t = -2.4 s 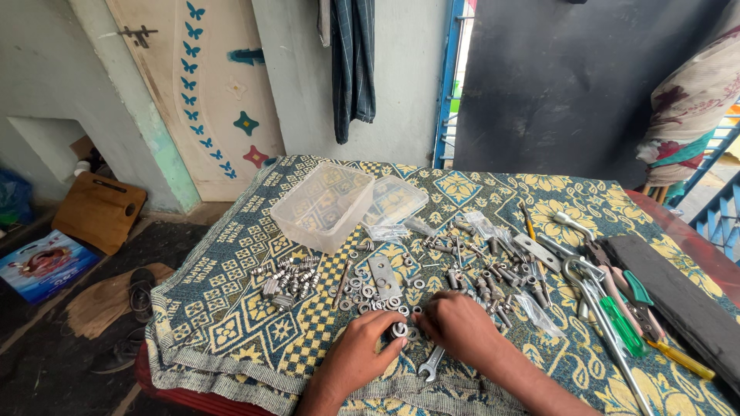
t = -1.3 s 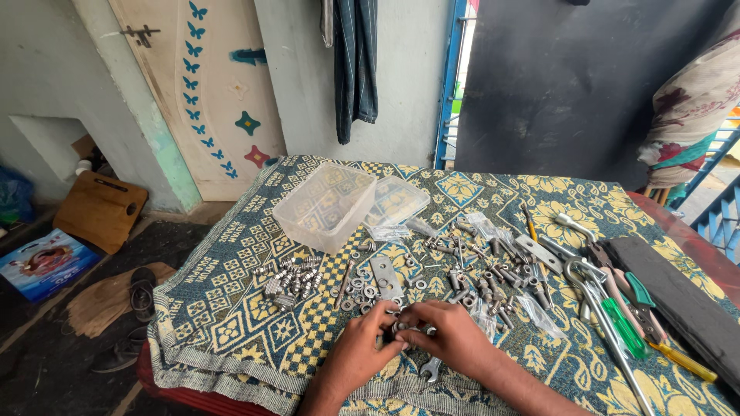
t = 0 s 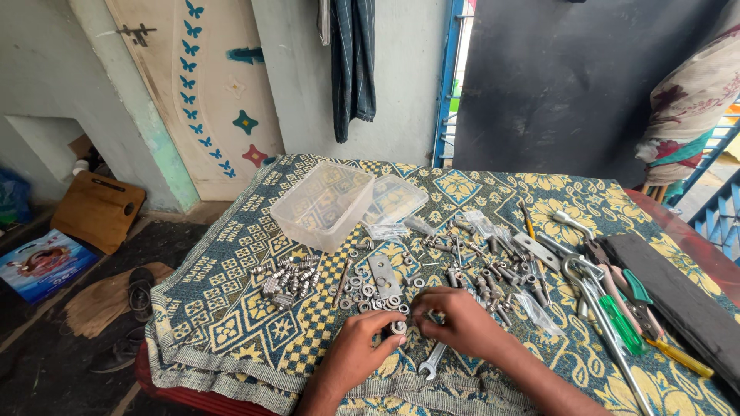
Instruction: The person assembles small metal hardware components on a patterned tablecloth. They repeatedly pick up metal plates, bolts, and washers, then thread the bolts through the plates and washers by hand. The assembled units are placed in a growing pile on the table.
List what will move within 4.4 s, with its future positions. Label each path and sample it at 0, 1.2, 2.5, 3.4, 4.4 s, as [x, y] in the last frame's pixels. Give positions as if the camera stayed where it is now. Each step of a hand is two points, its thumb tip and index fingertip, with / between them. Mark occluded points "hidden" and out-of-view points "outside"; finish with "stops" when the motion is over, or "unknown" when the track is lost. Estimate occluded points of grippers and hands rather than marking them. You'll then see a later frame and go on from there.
right hand: [422, 328]/[417, 322] [452, 292]/[441, 281] [397, 335]/[411, 325] [405, 329]/[413, 323] [410, 322]/[414, 313]

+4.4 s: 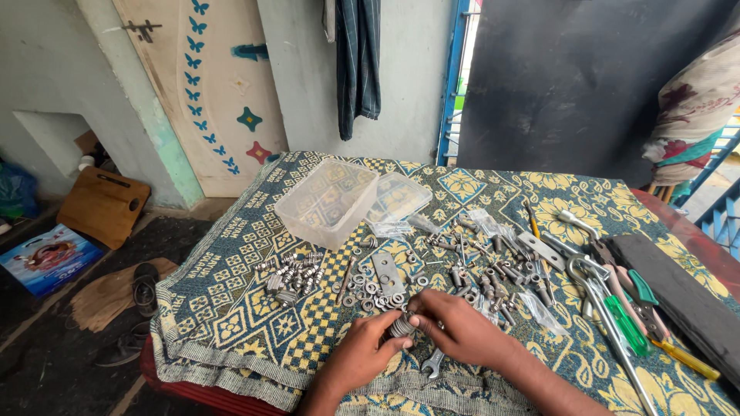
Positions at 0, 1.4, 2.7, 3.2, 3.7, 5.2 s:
bolt stacked with washers: [402, 327] [399, 316] [401, 324] [399, 321] [331, 282] [283, 253]
left hand: [408, 343]/[402, 325] [407, 323]/[401, 314] [413, 331]/[409, 317] [413, 329]/[407, 311] [345, 287]/[339, 277] [283, 252]/[286, 244]
right hand: [414, 322]/[417, 313] [401, 336]/[406, 294] [404, 345]/[404, 307] [404, 341]/[405, 306] [404, 324]/[410, 295] [469, 272]/[469, 257]

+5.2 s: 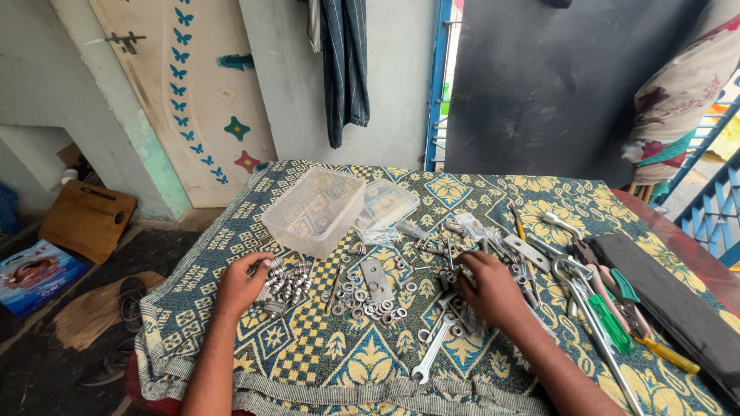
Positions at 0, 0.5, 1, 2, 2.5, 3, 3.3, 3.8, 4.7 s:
plain steel bolt: hidden [483, 283] [499, 274] [433, 315] [392, 341] [395, 340] [395, 343] [395, 342] [387, 332]
small steel washer: hidden hidden hidden hidden [351, 315] [353, 316] [387, 332] hidden hidden
left hand: [269, 262]/[272, 255] [270, 259]/[266, 254] [268, 257]/[265, 254] [319, 283]/[316, 281] [369, 329]/[360, 299] [359, 319]/[354, 314] [391, 330]/[390, 315] [355, 315]/[361, 302] [380, 325]/[383, 329]
right hand: [457, 276]/[457, 261] [468, 292]/[468, 276] [484, 279]/[482, 262] [432, 304]/[428, 298] [392, 356]/[399, 345] [402, 358]/[399, 340] [412, 352]/[404, 336] [421, 333]/[403, 323] [395, 341]/[390, 321]

